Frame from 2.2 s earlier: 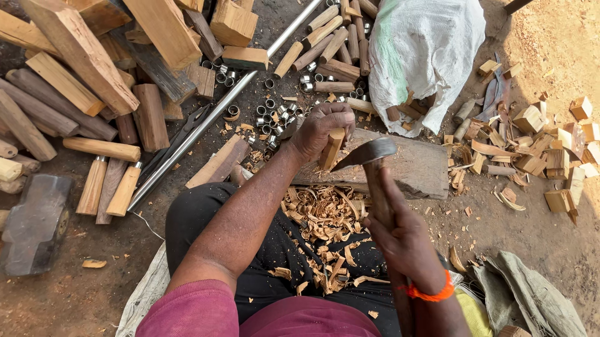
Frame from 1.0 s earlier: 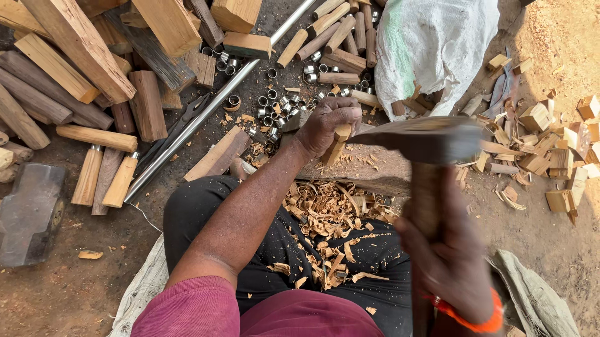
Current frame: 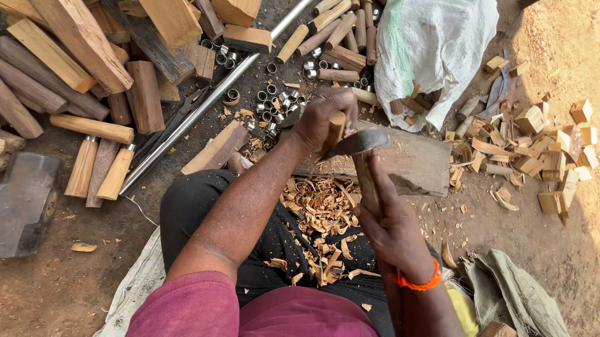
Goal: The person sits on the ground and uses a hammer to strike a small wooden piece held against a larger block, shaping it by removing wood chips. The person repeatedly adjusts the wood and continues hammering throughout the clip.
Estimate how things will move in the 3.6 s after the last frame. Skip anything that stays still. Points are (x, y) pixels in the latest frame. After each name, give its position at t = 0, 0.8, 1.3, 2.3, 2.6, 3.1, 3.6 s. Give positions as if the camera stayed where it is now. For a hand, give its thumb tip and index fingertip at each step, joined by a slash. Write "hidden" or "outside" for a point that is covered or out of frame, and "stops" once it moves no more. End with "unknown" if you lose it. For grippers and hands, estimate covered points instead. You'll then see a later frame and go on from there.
adze-like hammer with wooden handle: (363, 168) (408, 179) (384, 178) (402, 179) (402, 183) (393, 181) (389, 181)
small light wooden handle blank: (333, 134) (330, 136) (327, 134) (346, 104) (346, 123) (342, 127) (337, 132)
left hand: (351, 97)/(345, 117) (346, 93)/(339, 120) (342, 85)/(335, 115) (353, 101)/(364, 94) (353, 105)/(352, 93) (354, 95)/(357, 99) (346, 94)/(352, 116)
right hand: (362, 214)/(385, 157) (389, 216)/(424, 160) (373, 216)/(400, 160) (385, 209)/(416, 169) (386, 211)/(417, 171) (376, 217)/(407, 177) (371, 219)/(401, 177)

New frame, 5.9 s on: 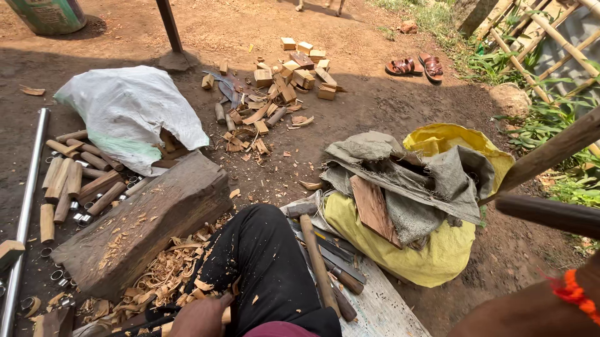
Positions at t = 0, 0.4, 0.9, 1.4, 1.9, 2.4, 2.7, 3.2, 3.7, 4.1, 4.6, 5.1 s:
adze-like hammer with wooden handle: (572, 217) (568, 244) (538, 209) (478, 144) (246, 177) (206, 229) (194, 216) (182, 195) (164, 170) (140, 170) (142, 159) (145, 150)
small light wooden handle blank: (170, 329) (186, 318) (174, 296) (196, 300) (80, 246) (79, 266) (92, 261) (115, 217) (130, 214) (131, 215) (134, 216) (137, 216)
left hand: (212, 328)/(225, 303) (230, 307)/(235, 294) (176, 309)/(171, 293) (184, 305)/(184, 292) (73, 209)/(93, 209) (27, 259)/(63, 250) (43, 253)/(79, 246) (83, 197)/(110, 199) (113, 195)/(128, 196) (116, 194)/(131, 195) stops
right hand: outside (513, 222)/(552, 221) (437, 217)/(488, 190) (367, 231)/(394, 188) (287, 258)/(278, 220) (255, 274)/(249, 246) (230, 245)/(212, 208) (216, 226)/(197, 186) (180, 201)/(150, 154) (162, 202)/(125, 152) (153, 192)/(120, 131) (153, 188)/(120, 125)

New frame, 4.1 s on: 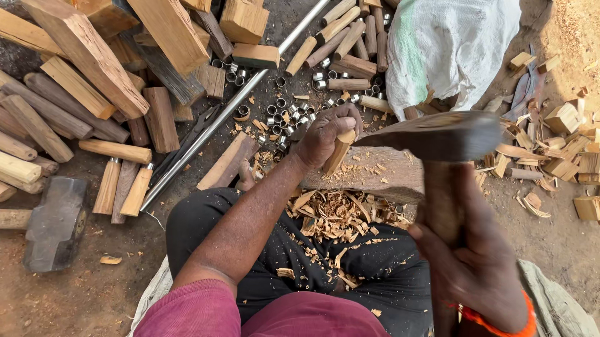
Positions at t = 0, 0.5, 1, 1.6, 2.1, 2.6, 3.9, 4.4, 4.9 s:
adze-like hammer with wooden handle: (441, 192) (481, 215) (501, 216) (398, 180) (381, 179) (376, 179) hidden (384, 167) (430, 224)
small light wooden handle blank: (337, 154) (337, 157) (339, 158) (336, 158) (336, 150) (330, 149) hidden (314, 128) (334, 143)
left hand: (350, 126)/(354, 135) (350, 127)/(355, 135) (351, 126)/(356, 135) (351, 126)/(355, 136) (349, 123)/(353, 136) (341, 123)/(347, 134) (320, 113)/(322, 119) (306, 97)/(314, 103) (346, 116)/(350, 132)
right hand: (413, 235)/(459, 166) (435, 239)/(507, 167) (441, 236)/(514, 159) (391, 220)/(422, 151) (404, 224)/(438, 155) (367, 214)/(387, 153) (315, 159)/(322, 135) (373, 210)/(393, 169) (394, 252)/(453, 192)

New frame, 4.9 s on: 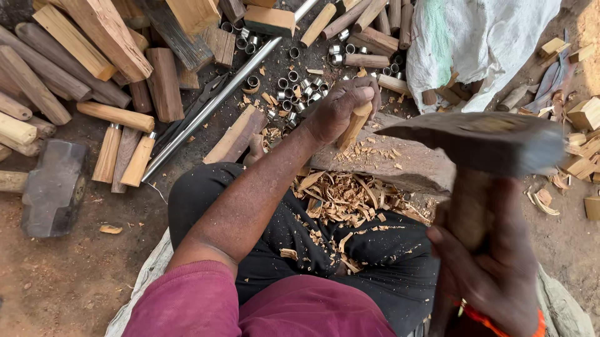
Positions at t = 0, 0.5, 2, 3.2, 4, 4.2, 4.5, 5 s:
adze-like hammer with wooden handle: (471, 206) (456, 158) (456, 169) (436, 161) (388, 144) (390, 151) (396, 145) (401, 151)
small light wooden handle blank: (353, 126) (329, 115) (331, 117) (332, 120) (330, 112) (328, 112) (330, 109) (334, 118)
left hand: (365, 96)/(369, 112) (337, 79)/(345, 93) (334, 76)/(343, 90) (343, 87)/(343, 94) (344, 81)/(336, 87) (341, 84)/(338, 90) (344, 75)/(337, 84) (348, 75)/(337, 85)
right hand: (433, 236)/(495, 171) (423, 203)/(483, 131) (414, 198)/(459, 122) (407, 194)/(444, 125) (383, 188)/(400, 128) (380, 186)/(397, 124) (387, 188)/(405, 127) (385, 186)/(407, 121)

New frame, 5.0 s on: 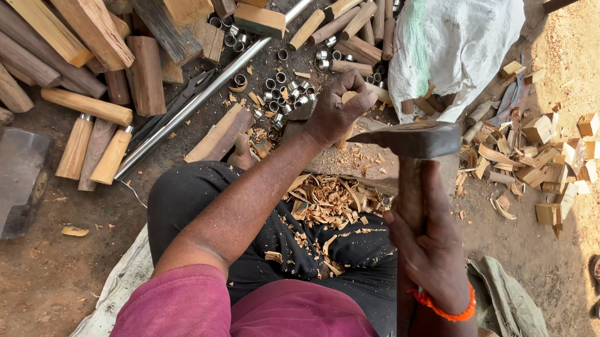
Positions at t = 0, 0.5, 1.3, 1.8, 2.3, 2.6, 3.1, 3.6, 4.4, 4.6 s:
adze-like hammer with wooden handle: (411, 183) (391, 175) (408, 183) (424, 190) (400, 178) (427, 187) (420, 192) (396, 183) (463, 199) (374, 175)
small light wooden handle blank: (345, 133) (345, 124) (347, 100) (346, 131) (345, 128) (341, 130) (345, 134) (343, 128) (348, 131) (347, 135)
left hand: (371, 96)/(355, 102) (366, 100)/(356, 105) (377, 91)/(351, 99) (364, 98)/(363, 116) (363, 102)/(362, 112) (359, 100)/(358, 112) (376, 101)/(362, 102) (371, 94)/(358, 94) (368, 105)/(367, 112) (369, 101)/(367, 111)
right hand: (386, 212)/(424, 156) (377, 210)/(409, 158) (384, 211)/(420, 157) (403, 224)/(444, 171) (380, 212)/(415, 156) (397, 221)/(439, 167) (392, 221)/(438, 167) (378, 219)/(410, 169) (416, 233)/(477, 180) (369, 218)/(392, 165)

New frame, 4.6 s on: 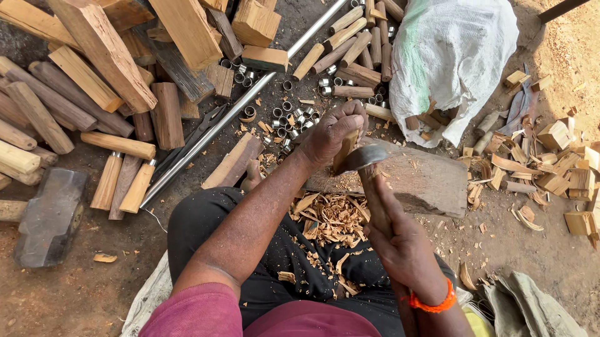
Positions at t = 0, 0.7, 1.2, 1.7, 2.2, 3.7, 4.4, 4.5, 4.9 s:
adze-like hammer with wooden handle: (371, 185) (493, 214) (494, 209) (469, 201) (404, 181) (372, 182) (438, 196) (432, 198) (423, 198)
left hand: (362, 117)/(361, 126) (360, 119)/(356, 128) (362, 123)/(360, 130) (363, 123)/(361, 131) (361, 117)/(359, 126) (357, 109)/(354, 119) (354, 106)/(353, 116) stops
right hand: (371, 227)/(386, 174) (446, 249)/(523, 194) (422, 237)/(476, 172) (426, 237)/(484, 176) (390, 227)/(418, 168) (374, 226)/(398, 167) (409, 231)/(457, 173) (406, 234)/(447, 177) (394, 228)/(438, 169)

